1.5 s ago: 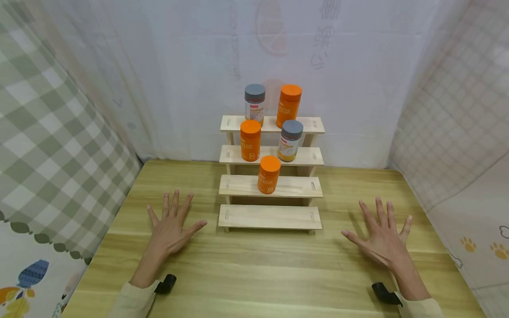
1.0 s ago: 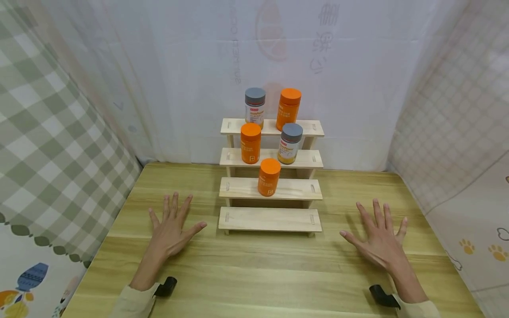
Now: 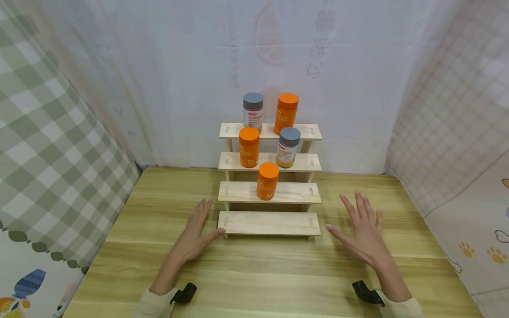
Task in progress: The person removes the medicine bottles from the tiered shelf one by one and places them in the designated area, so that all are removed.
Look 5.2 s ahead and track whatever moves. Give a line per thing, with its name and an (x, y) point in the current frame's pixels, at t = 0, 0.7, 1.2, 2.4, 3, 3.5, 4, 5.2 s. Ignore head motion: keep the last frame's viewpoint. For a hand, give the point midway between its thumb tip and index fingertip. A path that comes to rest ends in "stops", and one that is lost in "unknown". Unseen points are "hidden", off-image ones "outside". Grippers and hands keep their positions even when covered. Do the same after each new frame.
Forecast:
left hand: (221, 214) (230, 219) (234, 221) stops
right hand: (342, 213) (334, 201) unknown

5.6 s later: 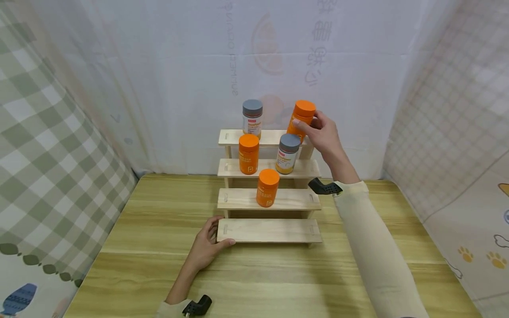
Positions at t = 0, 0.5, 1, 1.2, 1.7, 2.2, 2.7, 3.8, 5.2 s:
orange medicine bottle: (301, 121) (314, 125) (326, 133) (329, 139) (339, 154) (344, 172) (344, 188) (345, 195) (345, 197)
right hand: (304, 114) (317, 117) (329, 127) (333, 133) (345, 149) (348, 168) (349, 184) (351, 193) (361, 190)

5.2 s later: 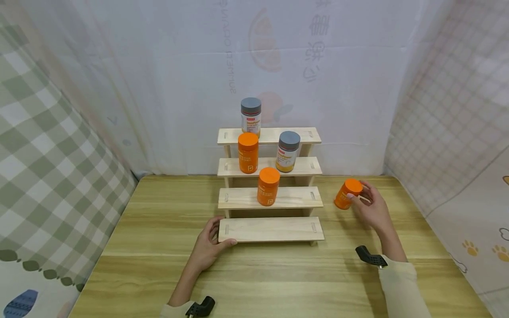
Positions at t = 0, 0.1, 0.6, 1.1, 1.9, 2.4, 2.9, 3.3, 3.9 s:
right hand: (363, 187) (364, 185) (370, 178) (361, 170) (327, 156) unknown

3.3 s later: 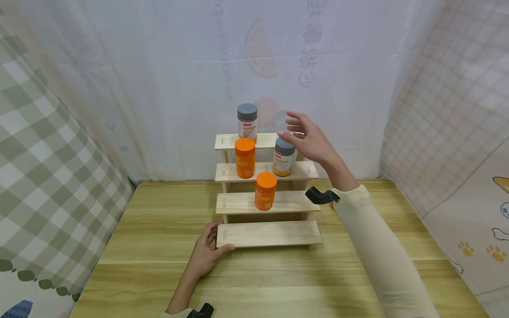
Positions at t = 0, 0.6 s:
right hand: (288, 121) (272, 112)

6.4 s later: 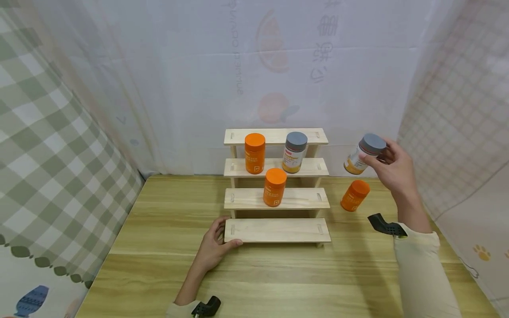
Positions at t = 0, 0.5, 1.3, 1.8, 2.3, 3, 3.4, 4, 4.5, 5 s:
gray-capped white medicine bottle: (364, 154) (375, 163) (391, 177) (385, 188) (376, 195) stops
right hand: (375, 145) (386, 154) (399, 169) (397, 181) (387, 190) (389, 189) (393, 180) (376, 172) (358, 167) (341, 163)

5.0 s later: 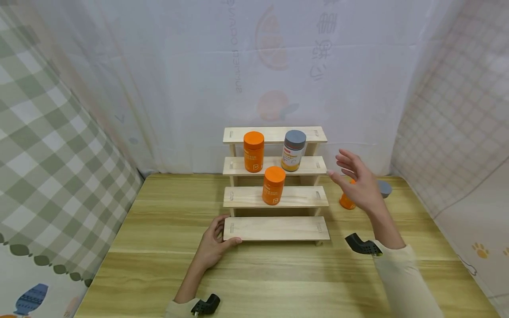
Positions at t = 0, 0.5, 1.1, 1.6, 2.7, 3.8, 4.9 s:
gray-capped white medicine bottle: (293, 151) (293, 151) (293, 151) (293, 151) (308, 154) (343, 164) (354, 194)
right hand: (340, 161) (321, 155) (304, 149) (299, 146) (312, 149) (349, 161) (362, 192)

